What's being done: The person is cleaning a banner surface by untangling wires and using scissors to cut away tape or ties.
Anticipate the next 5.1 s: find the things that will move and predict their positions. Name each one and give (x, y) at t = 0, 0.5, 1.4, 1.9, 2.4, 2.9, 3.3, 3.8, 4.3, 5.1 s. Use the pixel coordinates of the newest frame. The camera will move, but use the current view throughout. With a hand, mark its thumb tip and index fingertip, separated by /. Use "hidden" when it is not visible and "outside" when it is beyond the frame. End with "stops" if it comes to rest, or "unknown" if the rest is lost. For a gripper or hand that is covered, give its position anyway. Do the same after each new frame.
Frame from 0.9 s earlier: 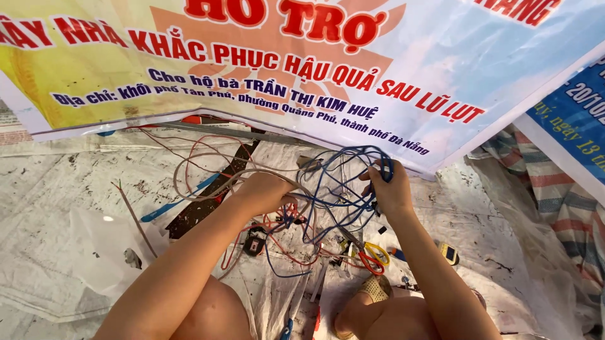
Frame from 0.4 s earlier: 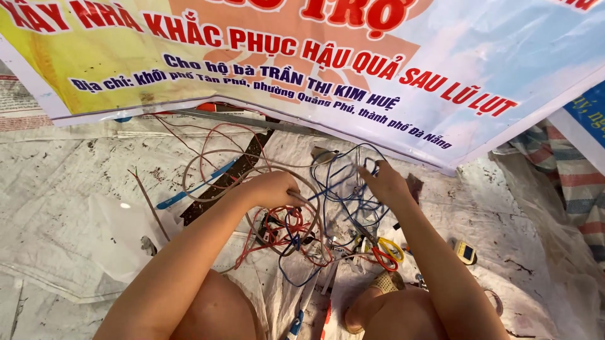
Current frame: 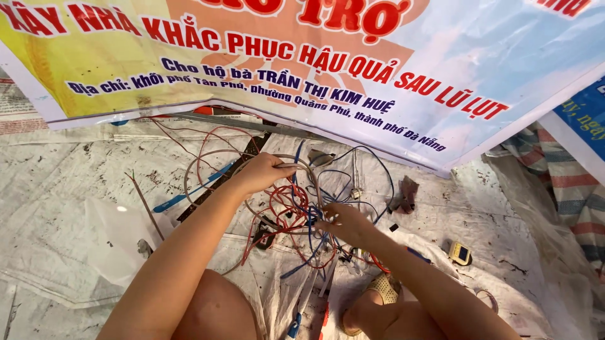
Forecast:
blue wire: (333, 198) (332, 203) (327, 216) (320, 213) (370, 181) (379, 175) (385, 147) (360, 139) (382, 140) (338, 150)
grey-brown cable: (279, 175) (294, 184) (297, 207) (316, 249) (316, 249) (316, 249) (316, 249) (324, 251) (326, 258) (326, 258)
tangled red wire: (286, 210) (280, 203) (277, 231) (296, 255) stops
left hand: (294, 172)/(286, 181) (259, 164)/(251, 170) (260, 211)/(259, 188) (297, 169)/(300, 178) (336, 114)/(349, 123) (345, 210)/(344, 196) (331, 181)/(326, 191) (344, 3)/(371, 28) (342, 205)/(342, 169) (342, 145)/(340, 163)
right hand: (319, 224)/(326, 215) (362, 183)/(357, 186) (384, 168)/(374, 183) (376, 171)/(381, 160) (305, 215)/(310, 202) (455, 94)/(426, 111) (539, 10)/(509, 31) (339, 187)/(320, 187) (425, 117)/(415, 123) (406, 113)/(377, 121)

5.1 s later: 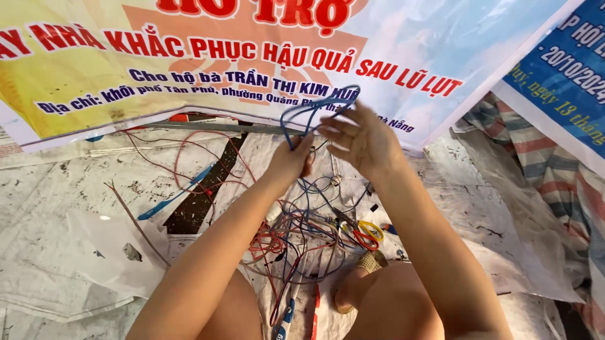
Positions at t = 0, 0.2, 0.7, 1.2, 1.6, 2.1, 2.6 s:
blue wire: (307, 142) (280, 120) (265, 116) (284, 116) (258, 111) (303, 168) (285, 148)
grey-brown cable: (302, 241) (302, 241) (290, 234) (295, 230) (290, 207) (306, 209) (297, 197)
tangled red wire: (270, 240) (270, 240) (270, 240) (270, 240) (274, 199) (292, 213) (291, 201)
left hand: (310, 136)/(310, 153) (274, 101)/(285, 121) (253, 88)/(278, 104) (243, 84)/(281, 96) (264, 87)/(272, 92) (324, 181)/(326, 175) (310, 137)/(309, 147)
right hand: (361, 99)/(338, 110) (318, 161)/(315, 162) (280, 203)/(281, 205) (285, 200)/(283, 205) (356, 142)/(345, 152) (365, 129)/(350, 138) (314, 179)/(325, 173)

